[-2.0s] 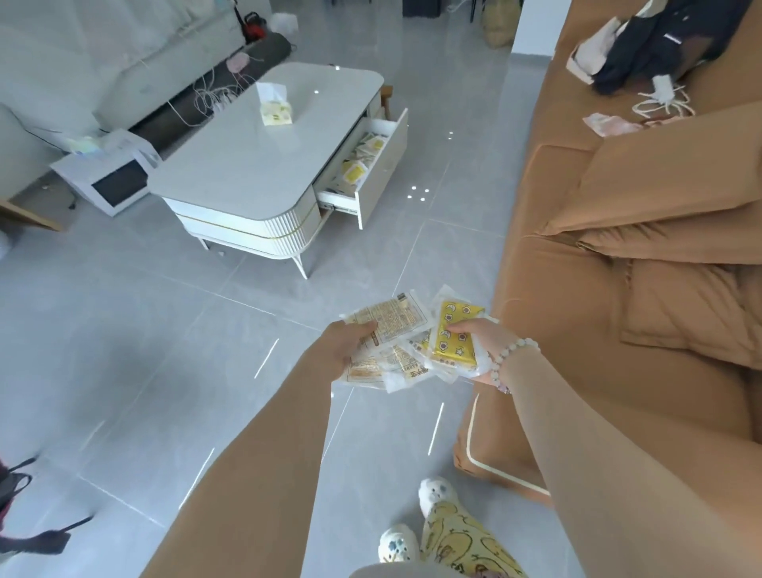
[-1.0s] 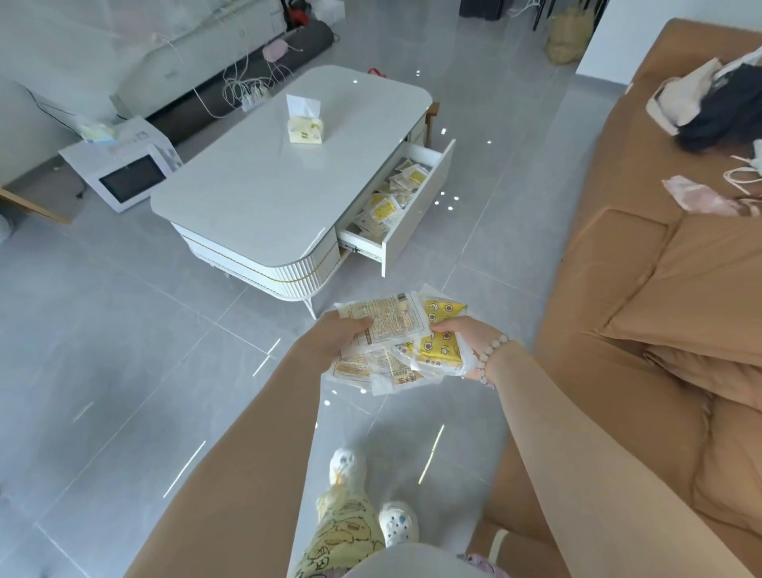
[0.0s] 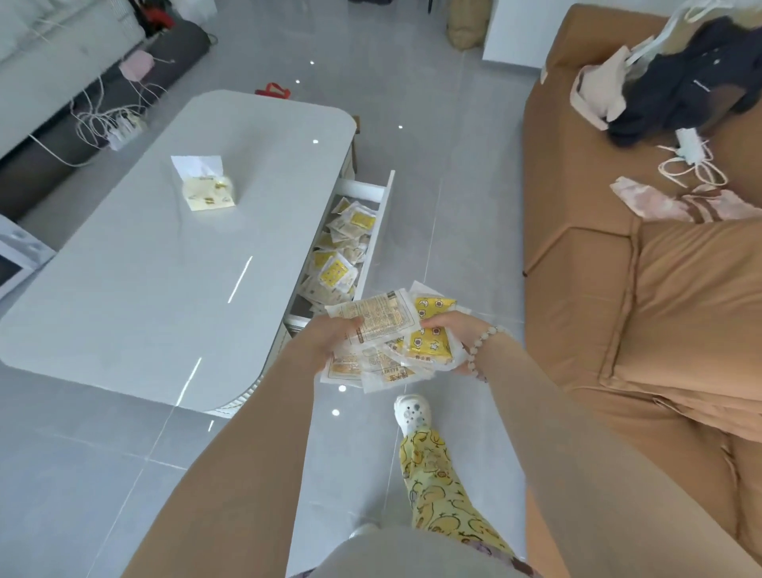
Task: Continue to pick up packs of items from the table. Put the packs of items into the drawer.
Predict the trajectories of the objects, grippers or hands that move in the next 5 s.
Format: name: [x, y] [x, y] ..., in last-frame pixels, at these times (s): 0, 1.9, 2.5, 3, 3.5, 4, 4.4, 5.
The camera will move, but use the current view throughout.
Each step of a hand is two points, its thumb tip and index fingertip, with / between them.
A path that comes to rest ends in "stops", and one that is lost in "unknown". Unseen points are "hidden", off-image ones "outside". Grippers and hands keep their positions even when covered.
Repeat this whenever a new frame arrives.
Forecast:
bunch of beige printed packs: [371, 329] hidden [332, 248] [333, 249] hidden hidden hidden hidden
bunch of yellow and white packs: [429, 334] [349, 237] [341, 241] [339, 233] [334, 198] hidden hidden hidden
right hand: [416, 327]/[406, 329] [345, 235]/[353, 235] [338, 245]/[347, 238] [340, 242]/[350, 231] [350, 187]/[354, 182] [454, 95]/[457, 93] [610, 96]/[619, 101] outside

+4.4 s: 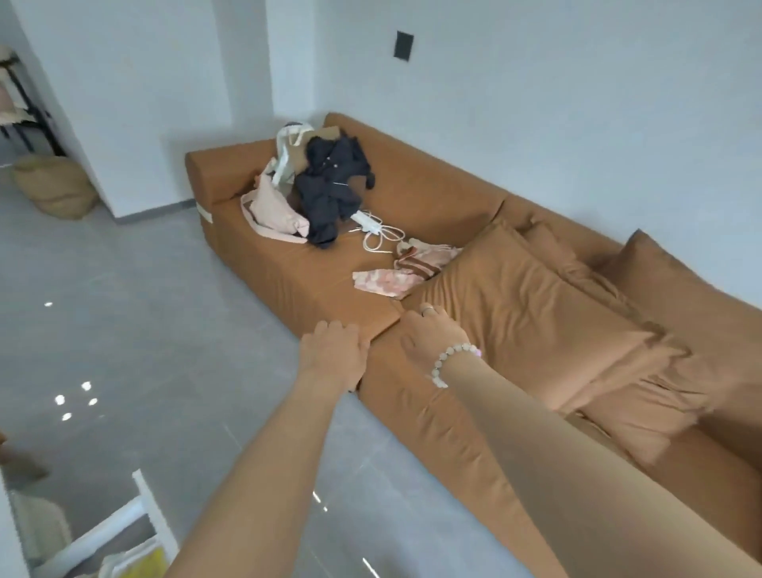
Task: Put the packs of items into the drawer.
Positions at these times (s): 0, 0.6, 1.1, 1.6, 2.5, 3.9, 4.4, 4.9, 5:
left hand: [364, 335]/[352, 329] [690, 390]/[662, 381] outside outside outside outside outside outside outside
right hand: [406, 328]/[406, 317] [748, 406]/[738, 412] outside outside outside outside outside outside outside

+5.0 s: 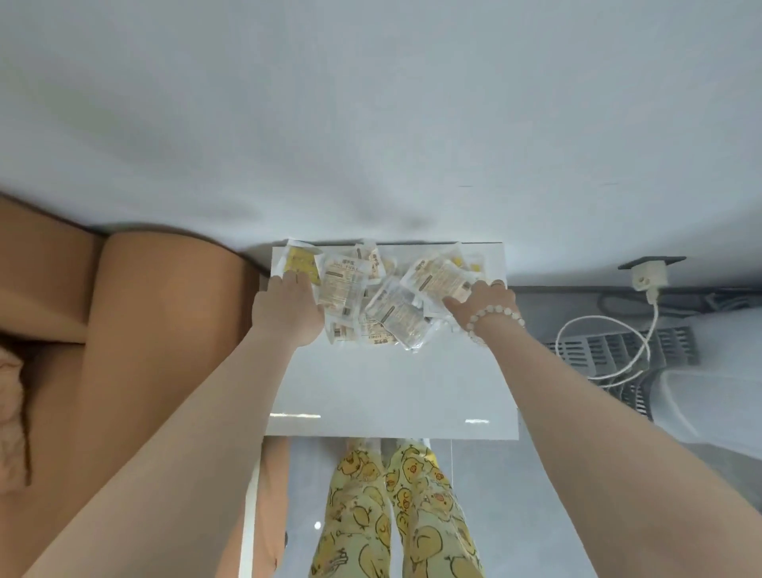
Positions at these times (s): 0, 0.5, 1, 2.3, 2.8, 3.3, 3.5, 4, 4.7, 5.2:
bunch of clear barcode packs: [338, 286] [343, 284] [342, 284] [321, 322] [328, 320] [235, 335] [155, 374] outside outside outside
bunch of white printed packs: [439, 281] [434, 280] [438, 324] [444, 361] [467, 323] [346, 261] [259, 277] outside outside outside
left hand: [318, 297]/[301, 272] [340, 298]/[336, 239] [341, 295]/[328, 258] [331, 335]/[311, 337] [334, 323]/[319, 326] [249, 333]/[239, 322] [169, 374]/[163, 357] outside outside outside
right hand: [446, 292]/[473, 285] [425, 289]/[454, 257] [428, 336]/[457, 292] [433, 371]/[450, 365] [450, 310]/[458, 302] [310, 275]/[357, 270] [218, 304]/[286, 282] outside/[25, 466] outside outside

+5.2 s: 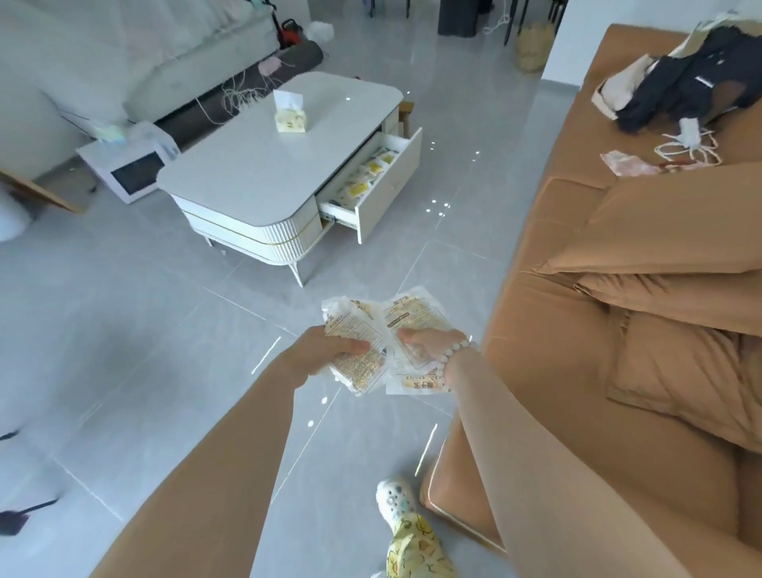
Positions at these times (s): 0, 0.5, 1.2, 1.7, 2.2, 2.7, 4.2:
bunch of clear barcode packs: [355, 346] [328, 274] [301, 186] [322, 152] [356, 114] [355, 108] [353, 191]
bunch of white printed packs: [417, 337] [375, 258] [337, 170] [353, 141] [384, 101] [381, 98] [360, 182]
left hand: [373, 353]/[366, 343] [342, 274]/[335, 271] [310, 185]/[310, 185] [331, 151]/[331, 152] [366, 111]/[364, 116] [365, 105]/[363, 111] [352, 187]/[349, 192]
right hand: [397, 326]/[428, 344] [355, 250]/[384, 272] [323, 163]/[351, 187] [341, 134]/[366, 159] [374, 96]/[391, 118] [371, 92]/[389, 112] [358, 181]/[364, 185]

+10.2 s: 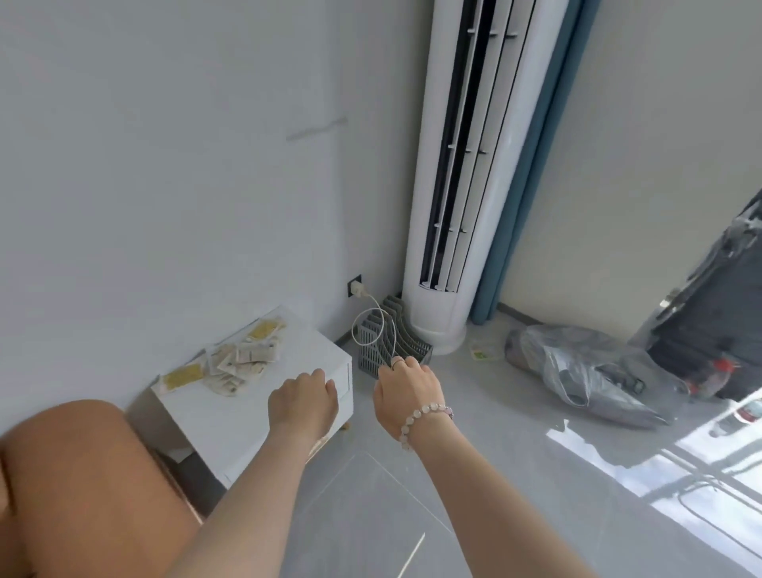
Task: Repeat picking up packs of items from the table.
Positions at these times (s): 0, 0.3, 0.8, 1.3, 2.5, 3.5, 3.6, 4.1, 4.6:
white pack with barcode: hidden hidden hidden [229, 323] [241, 355] [241, 377] [241, 377] [240, 380] [197, 341]
bunch of yellow and clear packs: hidden hidden hidden [263, 285] [265, 339] [276, 349] [277, 350] [282, 345] [249, 300]
left hand: [326, 372]/[318, 382] [318, 327]/[307, 334] [242, 300]/[234, 310] [194, 340]/[179, 345] [243, 357]/[209, 347] [239, 370]/[230, 375] [239, 371]/[231, 375] [235, 375]/[229, 376] [198, 335]/[191, 336]
right hand: [378, 376]/[383, 375] [362, 313]/[367, 312] [287, 274]/[291, 278] [281, 311]/[281, 293] [264, 354]/[258, 334] [282, 356]/[268, 343] [282, 356]/[271, 346] [285, 349]/[281, 344] [252, 304]/[248, 300]

